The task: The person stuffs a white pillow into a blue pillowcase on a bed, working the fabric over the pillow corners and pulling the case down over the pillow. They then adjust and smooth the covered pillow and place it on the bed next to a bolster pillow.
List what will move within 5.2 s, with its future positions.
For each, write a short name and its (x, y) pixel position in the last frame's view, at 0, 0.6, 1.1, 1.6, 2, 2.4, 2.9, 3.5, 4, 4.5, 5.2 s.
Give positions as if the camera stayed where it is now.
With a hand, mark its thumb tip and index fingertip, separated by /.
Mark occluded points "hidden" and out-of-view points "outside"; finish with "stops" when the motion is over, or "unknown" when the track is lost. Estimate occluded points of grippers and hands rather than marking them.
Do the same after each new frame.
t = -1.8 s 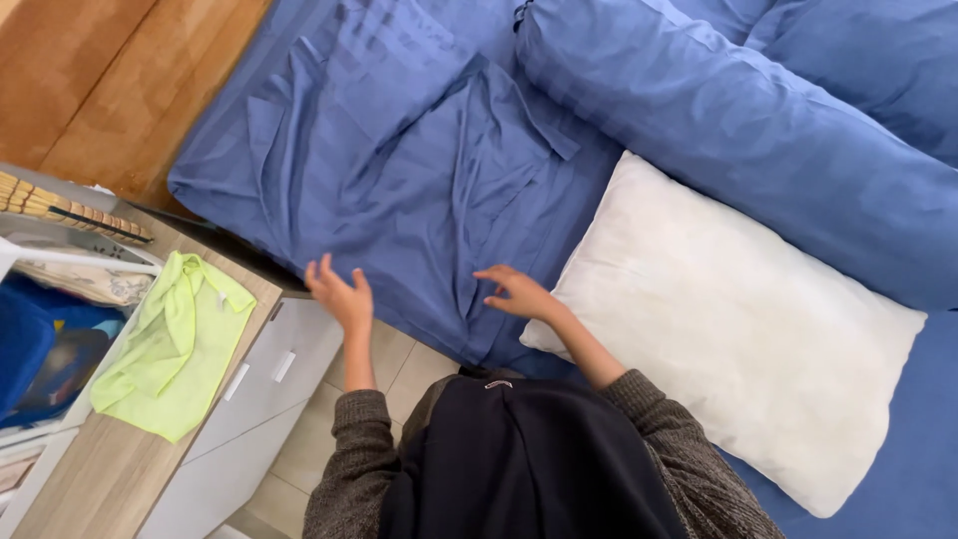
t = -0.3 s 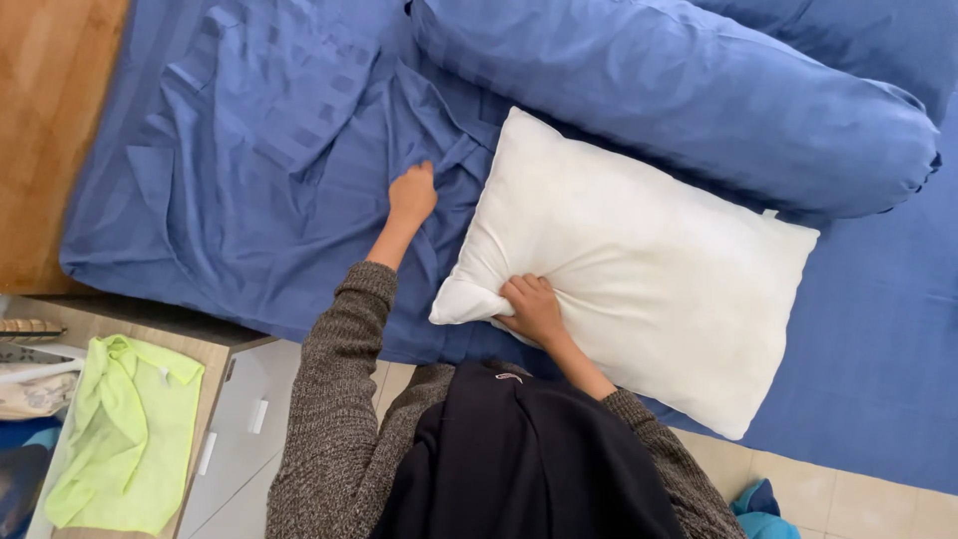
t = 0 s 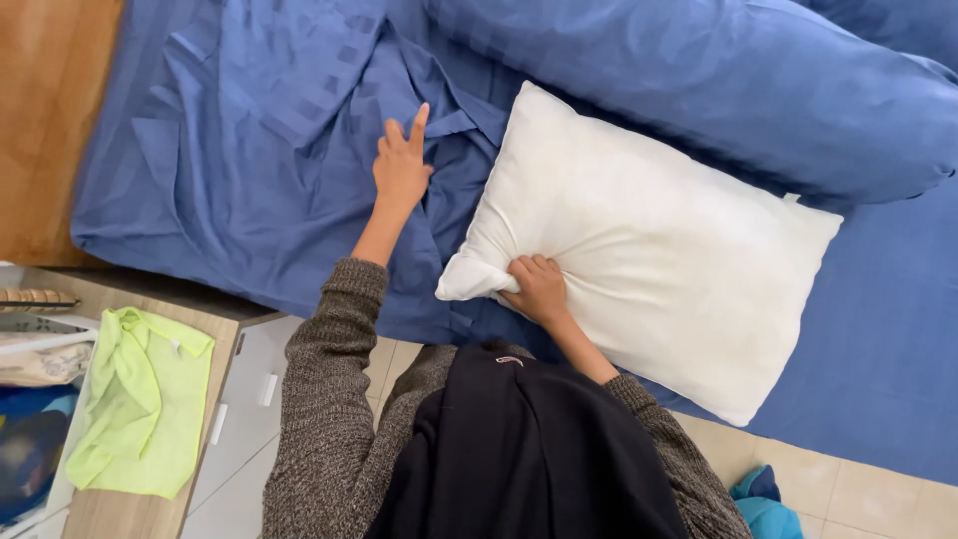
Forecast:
white pillow: (651, 252) (633, 265) (649, 287) (634, 275) (600, 252) (601, 233) (628, 238) (627, 250) (632, 252) (624, 259) (625, 273)
blue pillowcase: (307, 127) (316, 165) (341, 196) (331, 173) (327, 115) (322, 67) (366, 70) (379, 111) (387, 147) (395, 168) (397, 215)
left hand: (427, 167)/(423, 105) (449, 286)/(427, 266) (440, 327)/(433, 290) (453, 298)/(446, 264) (408, 175)/(408, 147) (490, 71)/(500, 58) (554, 91)/(549, 83) (491, 236)/(470, 205) (495, 274)/(491, 262) (452, 309)/(433, 304) (483, 322)/(460, 303)
right hand: (497, 290)/(512, 275) (500, 275)/(526, 273) (480, 299)/(497, 297) (499, 250)/(495, 236) (540, 127)/(552, 112) (543, 153)/(545, 125) (512, 150)/(527, 125) (535, 162)/(545, 139) (565, 159)/(568, 138) (547, 255)/(544, 227) (518, 303)/(533, 296)

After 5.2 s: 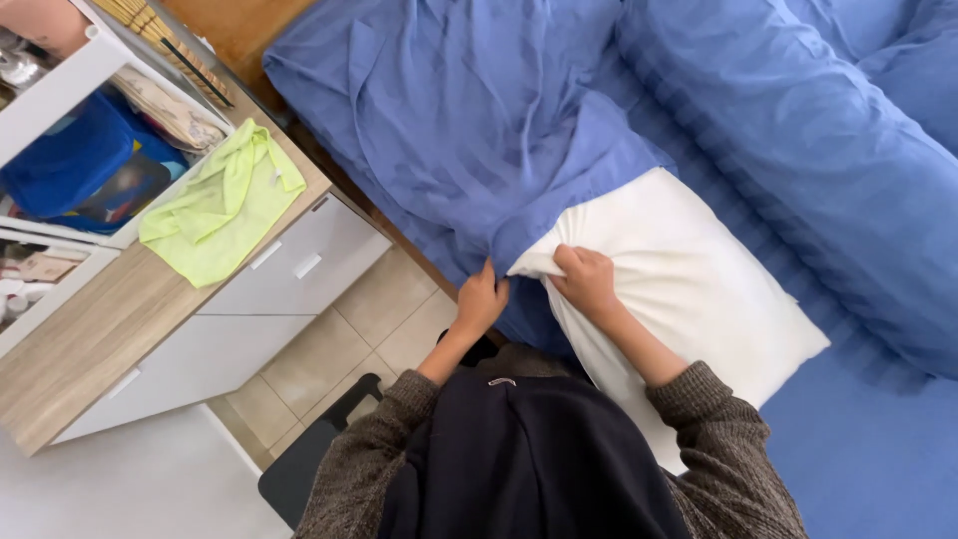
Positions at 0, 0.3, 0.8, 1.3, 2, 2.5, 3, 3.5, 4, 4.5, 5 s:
white pillow: (651, 284) (636, 268) (613, 274) (625, 276) (619, 276) (607, 282) (618, 303) (627, 299) (637, 297) (653, 317) (634, 318)
blue pillowcase: (494, 135) (486, 118) (493, 125) (520, 147) (516, 158) (514, 160) (528, 178) (529, 179) (541, 168) (562, 186) (539, 185)
left hand: (502, 279)/(493, 252) (508, 286)/(504, 276) (479, 249)/(474, 231) (529, 292)/(527, 284) (499, 303)/(501, 289) (461, 261)/(463, 250) (477, 291)/(478, 292) (478, 285)/(468, 281) (511, 266)/(502, 268) (534, 312)/(526, 309) (471, 280)/(472, 283)
right hand: (543, 268)/(561, 264) (515, 272)/(521, 259) (608, 176)/(614, 146) (697, 194)/(686, 180) (680, 192)/(664, 182) (644, 139)/(643, 137) (682, 204)/(686, 200) (701, 178)/(704, 175) (699, 172)/(710, 176) (745, 224)/(747, 229) (709, 169)/(711, 162)

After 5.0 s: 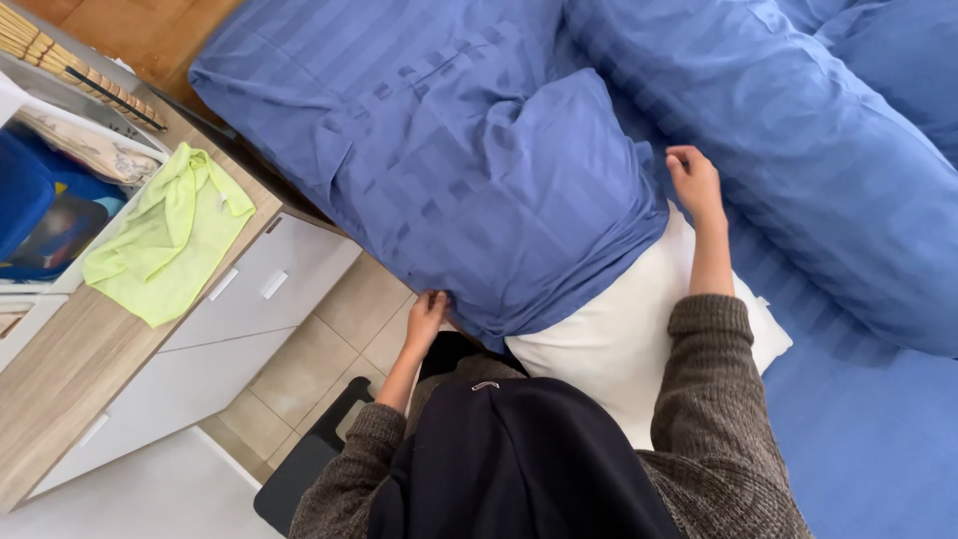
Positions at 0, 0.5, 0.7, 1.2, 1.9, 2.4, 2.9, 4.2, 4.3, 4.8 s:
white pillow: (611, 314) (596, 304) (596, 300) (617, 311) (619, 303) (622, 304) (625, 306) (627, 322) stops
blue pillowcase: (501, 187) (491, 180) (497, 179) (530, 197) (533, 182) (536, 185) (540, 185) (559, 214) (570, 221) (547, 217)
left hand: (443, 292)/(446, 294) (438, 264)/(430, 249) (442, 274)/(442, 279) (473, 302)/(467, 306) (487, 255)/(479, 264) (491, 254)/(485, 262) (526, 290)/(521, 288) (485, 303)/(489, 300) (480, 309)/(481, 310) (467, 301)/(462, 301)
right hand: (670, 155)/(671, 148) (629, 134)/(624, 141) (637, 149)/(640, 151) (672, 194)/(680, 196) (689, 139)/(695, 143) (651, 157)/(661, 153) (689, 199)/(692, 198) (682, 179)/(683, 185) (692, 168)/(692, 173) (678, 181)/(679, 169)

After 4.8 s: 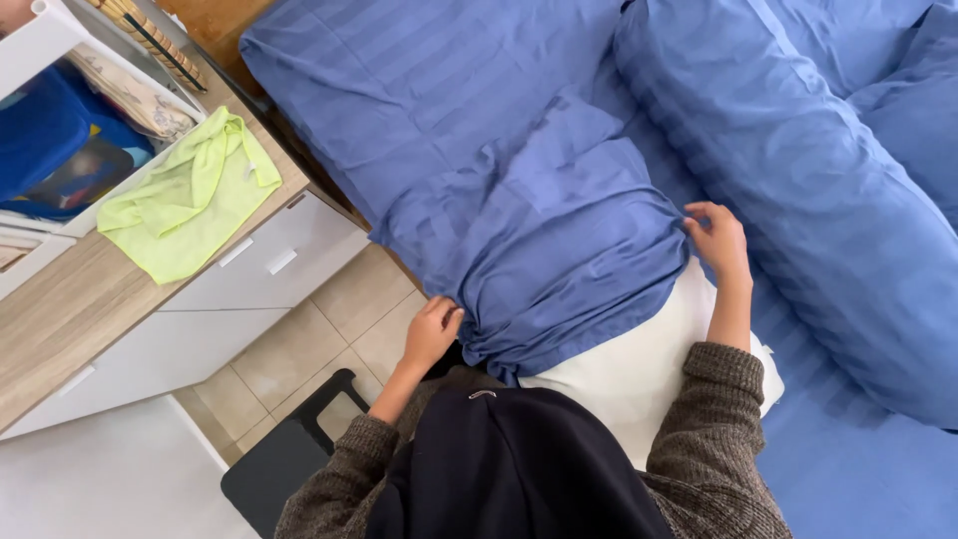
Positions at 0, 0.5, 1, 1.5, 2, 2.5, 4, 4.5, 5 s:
white pillow: (617, 356) (624, 349) (615, 347) (618, 368) (609, 360) (602, 356) (607, 376) (612, 379) (627, 341)
blue pillowcase: (554, 240) (556, 233) (546, 238) (566, 242) (560, 247) (556, 245) (560, 247) (570, 262) (571, 236)
left hand: (461, 311)/(456, 311) (526, 345)/(522, 342) (459, 304)/(457, 302) (472, 330)/(463, 331) (470, 311)/(456, 310) (492, 303)/(474, 302) (471, 322)/(465, 324) (484, 338)/(473, 339) (484, 248)/(475, 224)
right hand: (688, 224)/(690, 212) (696, 244)/(697, 247) (670, 184)/(673, 178) (702, 234)/(699, 234) (670, 201)/(675, 197) (641, 218)/(652, 218) (681, 218)/(685, 221) (681, 228)/(684, 231) (693, 297)/(702, 288)

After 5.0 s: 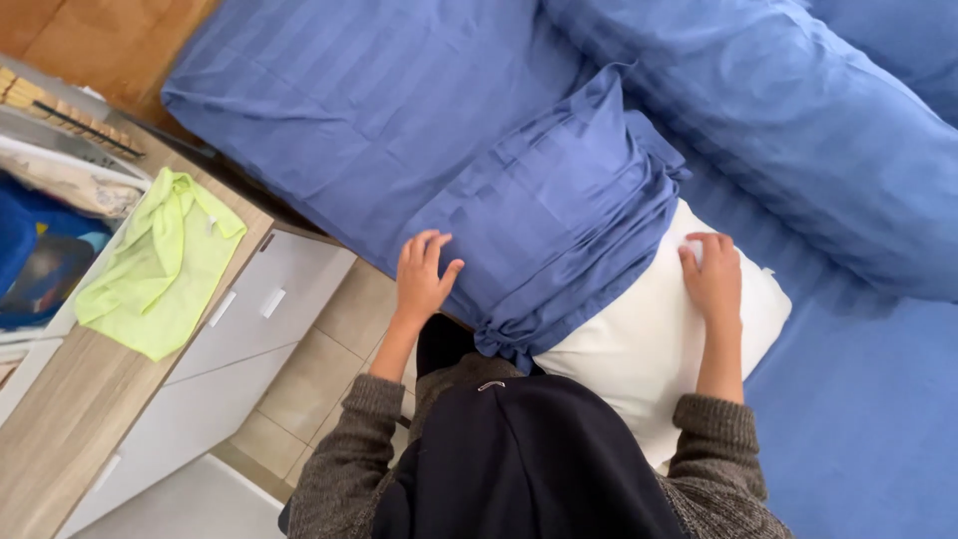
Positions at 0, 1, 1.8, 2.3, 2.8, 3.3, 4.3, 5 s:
white pillow: (629, 314) (625, 233) (600, 208) (632, 205) (630, 206) (643, 213) (647, 251) (596, 180)
blue pillowcase: (546, 225) (516, 153) (493, 134) (531, 189) (516, 194) (527, 181) (539, 216) (584, 164)
left hand: (462, 261)/(447, 239) (459, 148)/(457, 143) (433, 211)/(445, 187) (425, 183)/(434, 163) (464, 138)/(464, 125) (520, 112)/(511, 86) (540, 114)/(529, 109) outside
right hand: (683, 249)/(690, 238) (747, 313)/(737, 317) (508, 260)/(515, 254) (671, 332)/(675, 337) (629, 260)/(637, 273) (622, 158)/(628, 171) (624, 155)/(631, 177) (872, 147)/(850, 173)

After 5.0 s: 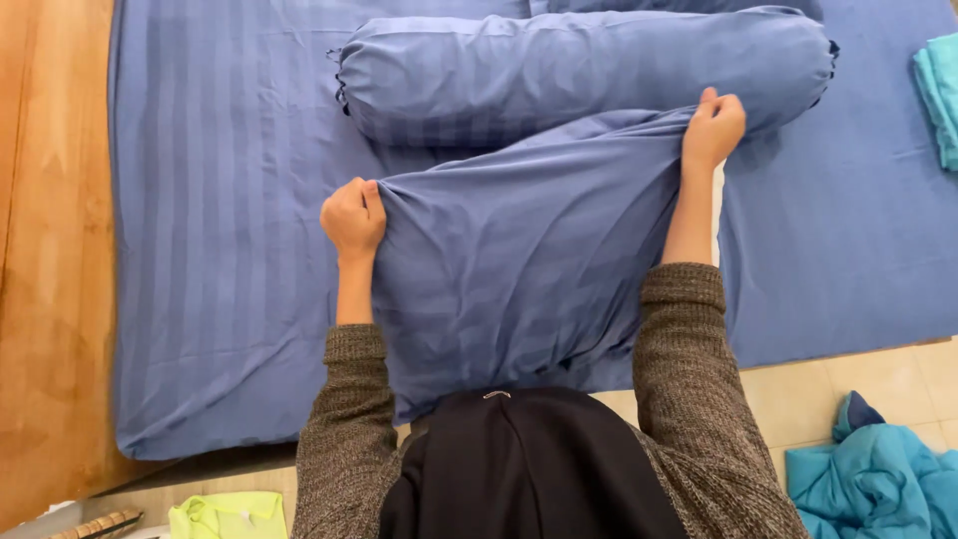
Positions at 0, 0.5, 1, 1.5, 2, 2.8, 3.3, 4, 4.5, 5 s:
white pillow: (546, 255) (554, 186) (519, 242) (528, 259) (542, 267) (532, 265) stops
blue pillowcase: (531, 255) (517, 189) (476, 238) (521, 258) (538, 263) (511, 262) (524, 263) (538, 261) (548, 267) (533, 268)
left hand: (368, 176)/(362, 200) (346, 231)/(338, 256) (396, 259)/(393, 264) (413, 275)/(404, 269) (486, 271)/(474, 239) (491, 272)/(478, 234) (488, 273)/(478, 235) (482, 275)/(473, 238) (482, 271)/(472, 234) (521, 333)/(530, 301)
right hand: (713, 83)/(713, 109) (731, 211)/(726, 229) (589, 252)/(612, 243) (676, 295)/(686, 299) (730, 281)/(721, 270) (624, 151)/(610, 157) (697, 196)/(706, 195) (723, 336)/(714, 338) (765, 348)/(757, 347) (738, 324)/(757, 319)

